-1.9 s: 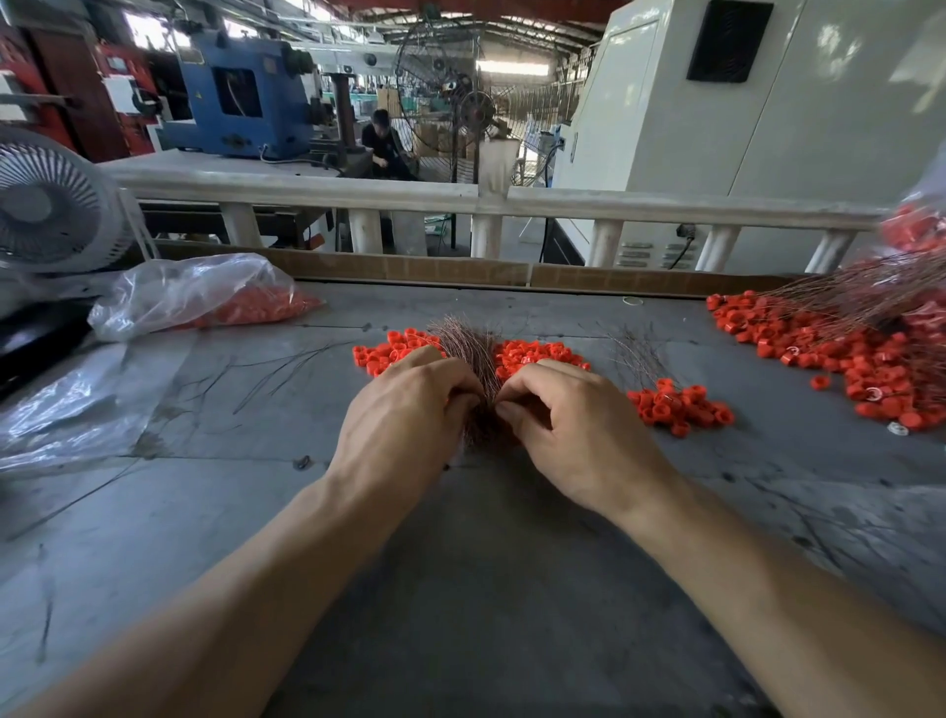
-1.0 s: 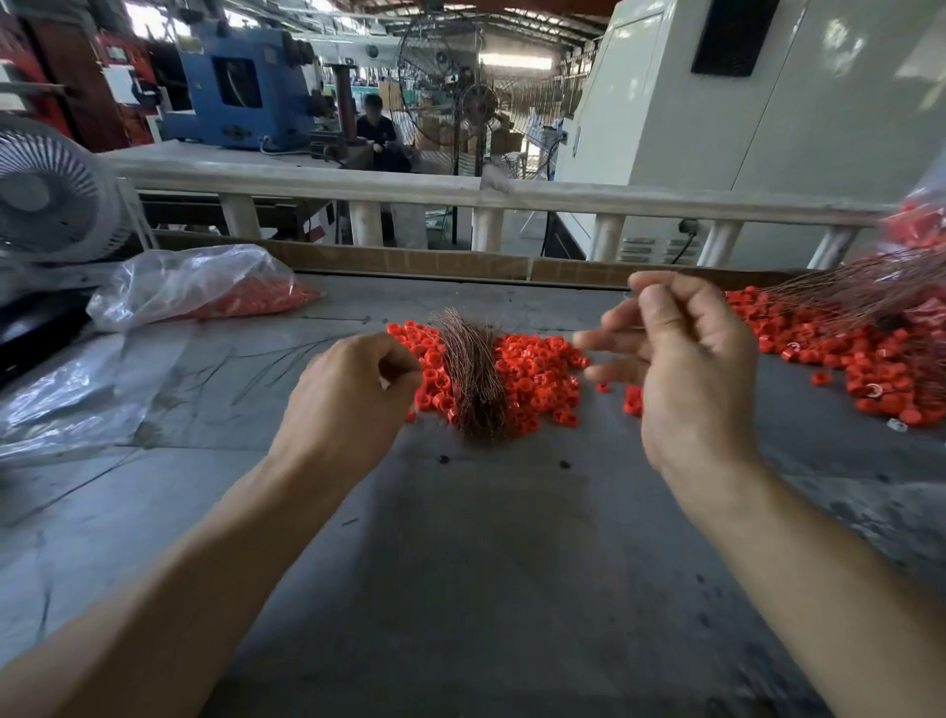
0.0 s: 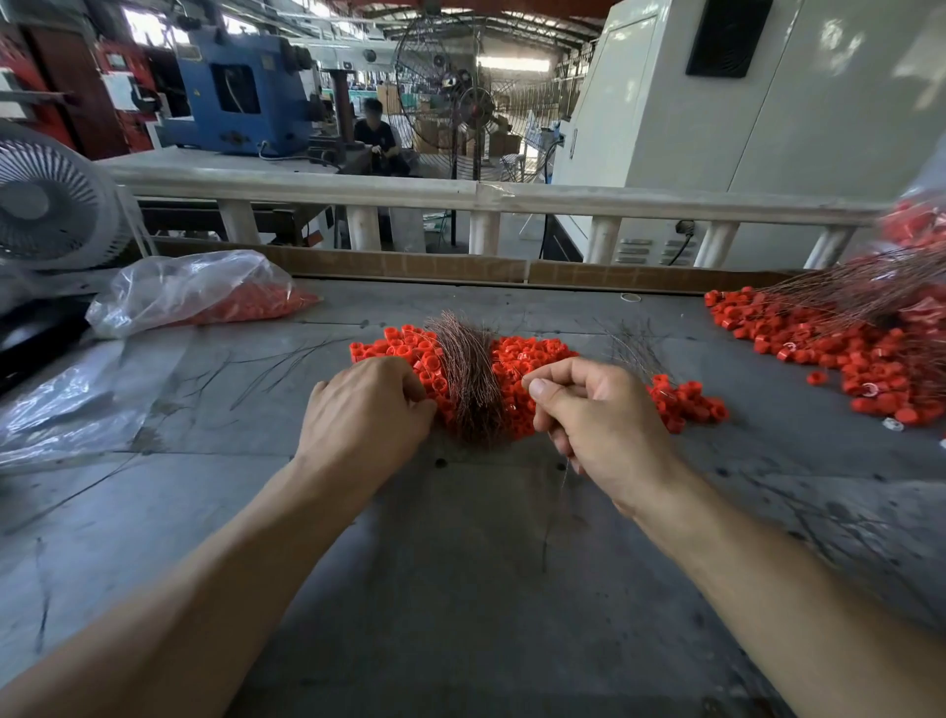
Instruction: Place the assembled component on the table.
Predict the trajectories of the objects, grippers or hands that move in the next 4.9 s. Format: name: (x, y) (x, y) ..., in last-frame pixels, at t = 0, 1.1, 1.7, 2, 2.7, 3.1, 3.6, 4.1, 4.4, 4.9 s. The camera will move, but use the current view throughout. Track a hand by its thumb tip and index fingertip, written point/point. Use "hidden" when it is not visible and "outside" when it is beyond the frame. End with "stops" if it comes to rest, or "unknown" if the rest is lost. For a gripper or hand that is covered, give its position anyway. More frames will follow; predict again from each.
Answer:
thin copper wire: (563, 474) (503, 398) (498, 389) (498, 390) (503, 387) (505, 385) (478, 389) (485, 397) (489, 399) hidden
small red and clear plastic insert: hidden hidden hidden hidden hidden hidden hidden (549, 404) (513, 374) (499, 380)
left hand: (429, 394)/(421, 395) (473, 397)/(482, 365) (477, 395)/(495, 361) (476, 395)/(503, 362) (477, 391)/(498, 368) (474, 385)/(493, 366) (462, 380)/(476, 363) (471, 386)/(484, 369) (475, 390)/(487, 374) (489, 393)/(500, 375)
right hand: (535, 381)/(523, 388) (507, 383)/(496, 384) (505, 384)/(496, 389) (504, 387)/(499, 396) (507, 385)/(500, 394) (517, 384)/(496, 382) (569, 396)/(573, 407) (545, 406)/(558, 403) (511, 384)/(514, 370) (501, 389)/(501, 378)

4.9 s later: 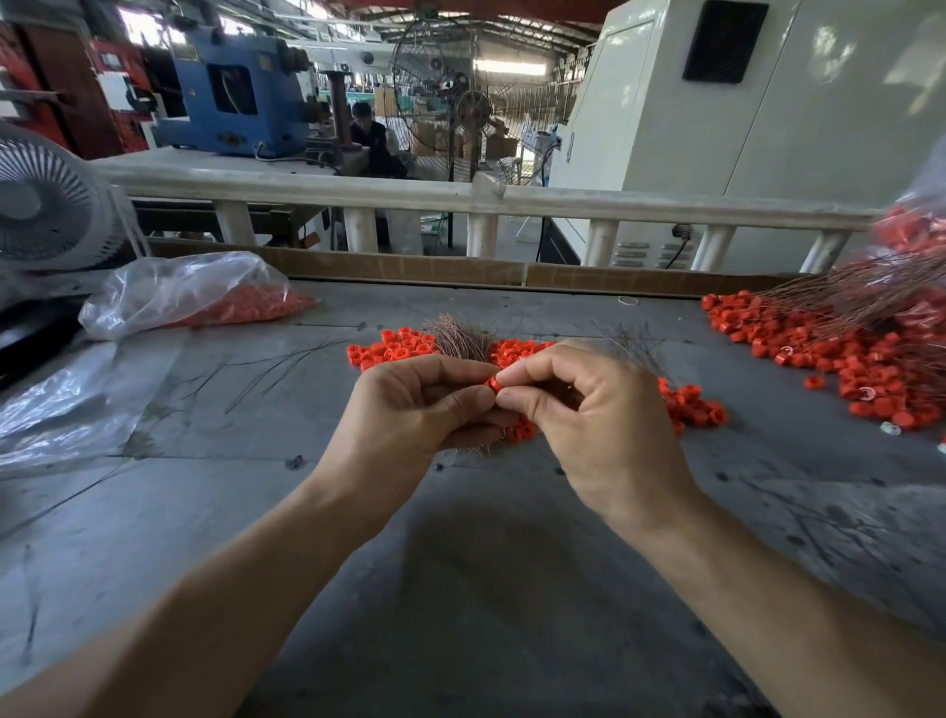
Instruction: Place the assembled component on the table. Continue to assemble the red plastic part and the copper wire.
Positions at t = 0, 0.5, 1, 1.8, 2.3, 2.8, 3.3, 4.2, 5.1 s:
red plastic cap: (494, 383) (491, 383) (503, 384) (503, 378) (493, 395) (491, 403) (548, 363) hidden hidden
thin copper wire: hidden hidden hidden (487, 387) (476, 392) (466, 387) (492, 364) (654, 367) hidden
left hand: (488, 396)/(499, 378) (486, 393)/(498, 379) (483, 389)/(511, 387) (475, 375)/(492, 384) (472, 376)/(471, 378) (447, 369)/(449, 368) (427, 358)/(440, 365) (442, 406)/(440, 403) (456, 417)/(446, 420)
right hand: (500, 392)/(500, 382) (501, 396)/(495, 380) (508, 385)/(512, 384) (494, 390)/(498, 369) (492, 404)/(480, 380) (493, 415)/(477, 393) (547, 374)/(541, 358) (674, 383)/(664, 387) (505, 426)/(503, 400)

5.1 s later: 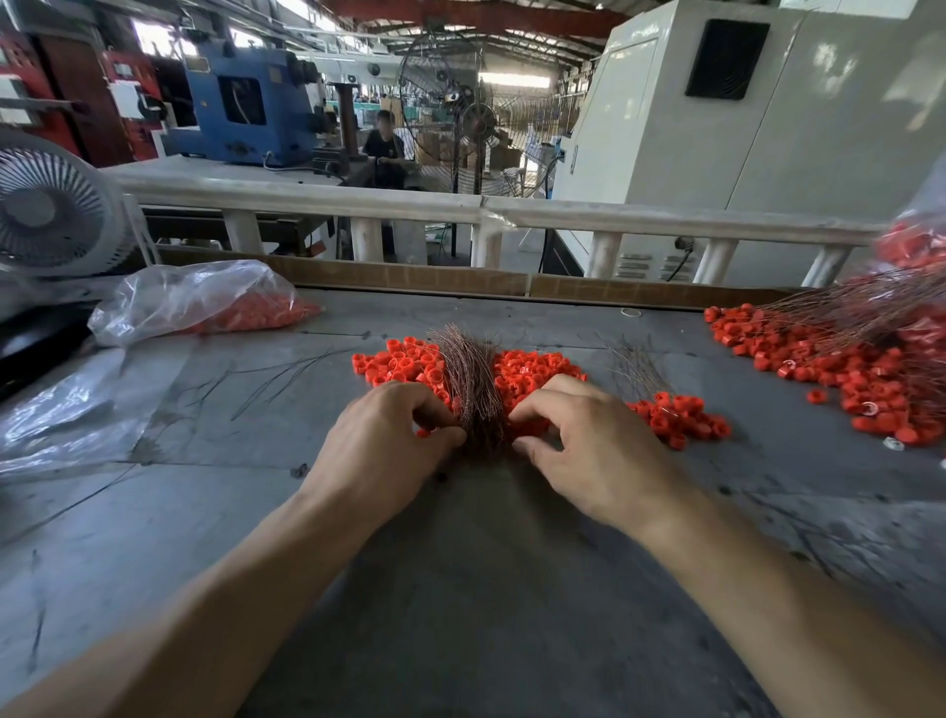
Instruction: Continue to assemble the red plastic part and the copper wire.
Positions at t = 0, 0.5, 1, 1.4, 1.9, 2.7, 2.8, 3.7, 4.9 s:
red plastic cap: hidden hidden hidden hidden hidden hidden hidden (461, 397) (489, 393)
thin copper wire: hidden hidden (487, 395) (537, 367) (590, 405) (538, 476) (530, 475) (528, 484) (506, 421)
left hand: (461, 427)/(451, 430) (450, 411)/(442, 427) (480, 384)/(480, 397) (410, 393)/(417, 404) (433, 417)/(424, 416) (425, 404)/(423, 388) (425, 404)/(423, 390) (469, 413)/(470, 386) (493, 419)/(499, 381)
right hand: (510, 436)/(508, 411) (504, 420)/(499, 396) (487, 408)/(479, 403) (570, 341)/(565, 345) (604, 353)/(596, 352) (567, 404)/(536, 384) (562, 397)/(532, 378) (537, 394)/(540, 402) (508, 404)/(510, 415)

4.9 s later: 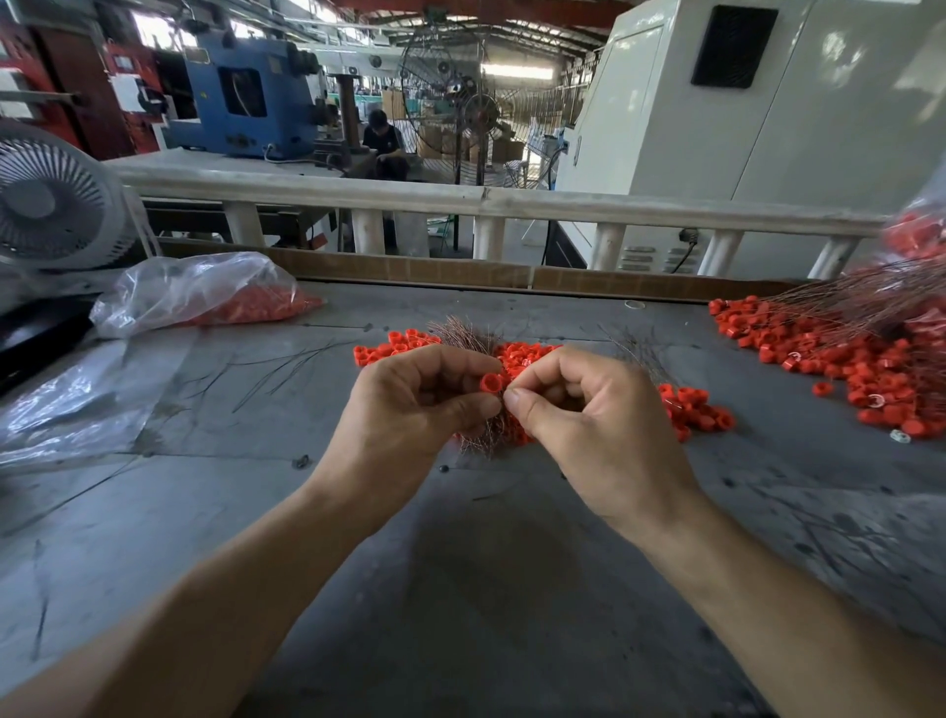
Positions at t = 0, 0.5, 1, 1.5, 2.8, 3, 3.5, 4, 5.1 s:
thin copper wire: (508, 412) (509, 403) (514, 394) (509, 383) (496, 396) hidden hidden hidden hidden
left hand: (495, 410)/(501, 372) (492, 397)/(505, 366) (486, 391)/(502, 369) (481, 381)/(488, 368) (486, 386)/(487, 372) (494, 393)/(498, 376) stops
right hand: (510, 395)/(512, 406) (510, 394)/(512, 408) (526, 387)/(508, 392) (521, 391)/(511, 372) (521, 378)/(522, 365) (511, 381)/(512, 367) (510, 395)/(505, 380) (496, 394)/(500, 369) (512, 380)/(517, 380)

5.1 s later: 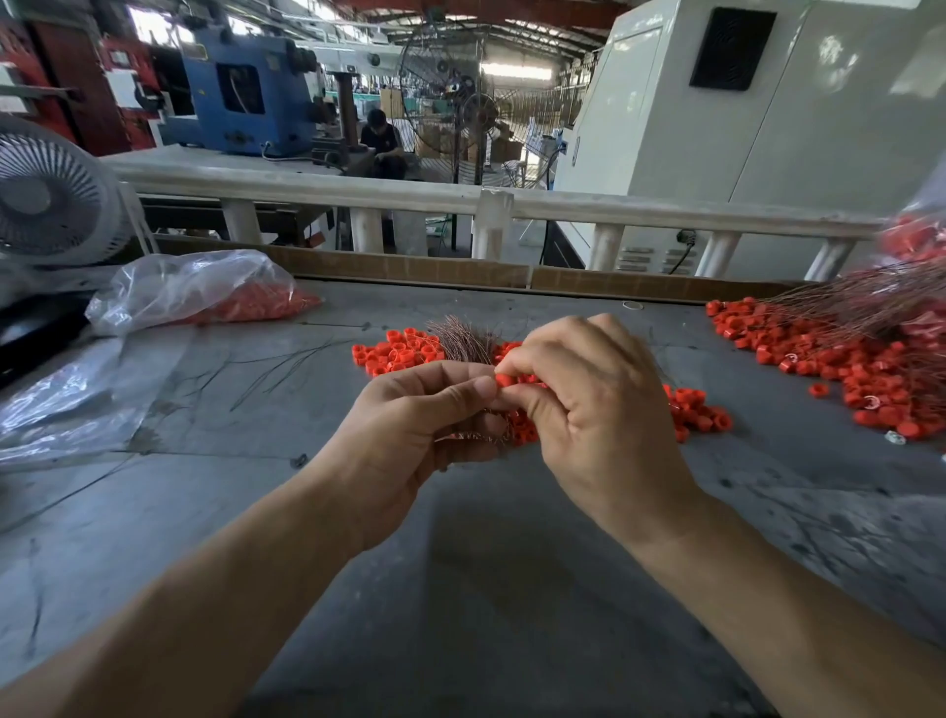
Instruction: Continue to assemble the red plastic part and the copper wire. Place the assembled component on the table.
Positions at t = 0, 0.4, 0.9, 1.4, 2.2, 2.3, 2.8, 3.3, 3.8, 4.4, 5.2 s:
red plastic cap: (504, 379) (506, 380) (497, 395) (489, 415) hidden hidden hidden hidden hidden hidden hidden
thin copper wire: hidden (491, 384) (475, 380) (464, 385) (659, 366) (656, 371) hidden hidden hidden hidden hidden
thin copper wire: hidden hidden hidden hidden hidden hidden hidden hidden (492, 375) (578, 397) (518, 405)
left hand: (491, 390)/(504, 388) (485, 383)/(494, 382) (457, 365)/(466, 362) (435, 359)/(437, 358) (422, 385)/(430, 386) (425, 392)/(429, 391) (426, 404)/(425, 398) (433, 420)/(434, 419) (429, 427)/(434, 420) (402, 392)/(412, 358) (458, 381)/(454, 362)
right hand: (510, 379)/(514, 379) (500, 391)/(506, 369) (493, 405)/(481, 383) (492, 424)/(483, 414) (683, 379)/(674, 375) (682, 389)/(673, 393) (607, 391)/(591, 387) (518, 402)/(507, 375) (511, 367)/(500, 367) (585, 355)/(576, 352) (519, 385)/(508, 384)

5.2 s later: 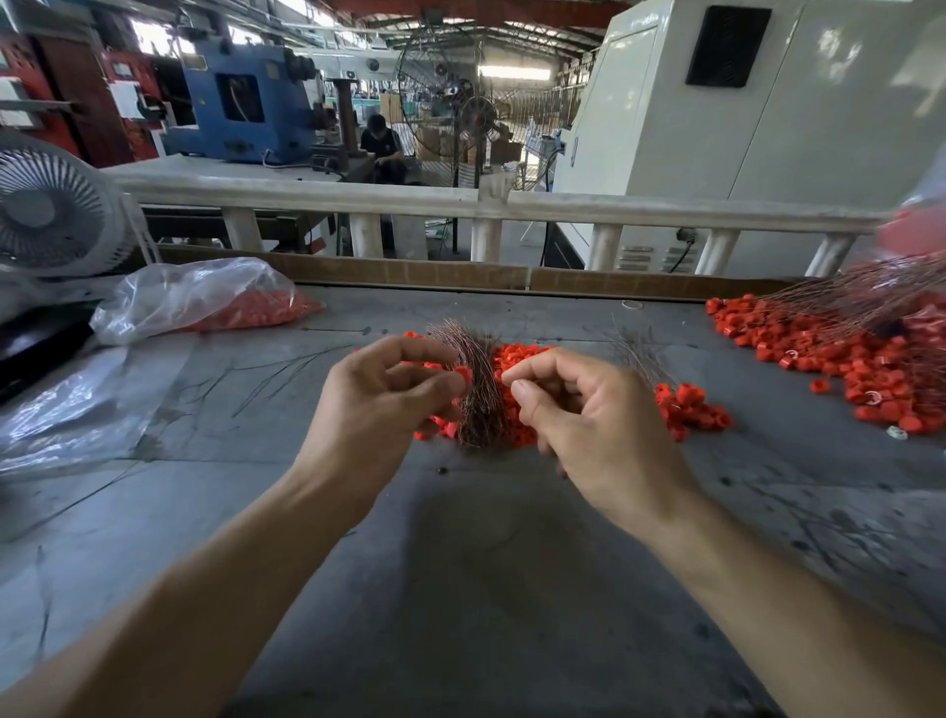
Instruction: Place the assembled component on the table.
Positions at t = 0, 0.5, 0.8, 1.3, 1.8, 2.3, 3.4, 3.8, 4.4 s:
red plastic cap: (461, 375) (485, 381) (487, 380) (493, 381) (489, 381) (486, 380) (495, 388) (496, 384) (481, 370)
thin copper wire: (517, 407) (511, 392) (508, 394) (509, 392) (503, 394) (501, 399) (508, 397) (512, 396) (502, 393)
left hand: (457, 384)/(453, 365) (482, 400)/(488, 372) (485, 401)/(487, 371) (484, 401)/(483, 377) (487, 403)/(489, 372) (489, 402)/(488, 374) (477, 398)/(489, 378) (479, 395)/(498, 376) (466, 372)/(481, 364)
right hand: (518, 387)/(507, 386) (520, 378)/(505, 385) (514, 383)/(502, 395) (515, 381)/(502, 389) (508, 389)/(498, 396) (505, 393)/(496, 403) (510, 391)/(506, 398) (525, 389)/(501, 389) (520, 393)/(510, 382)

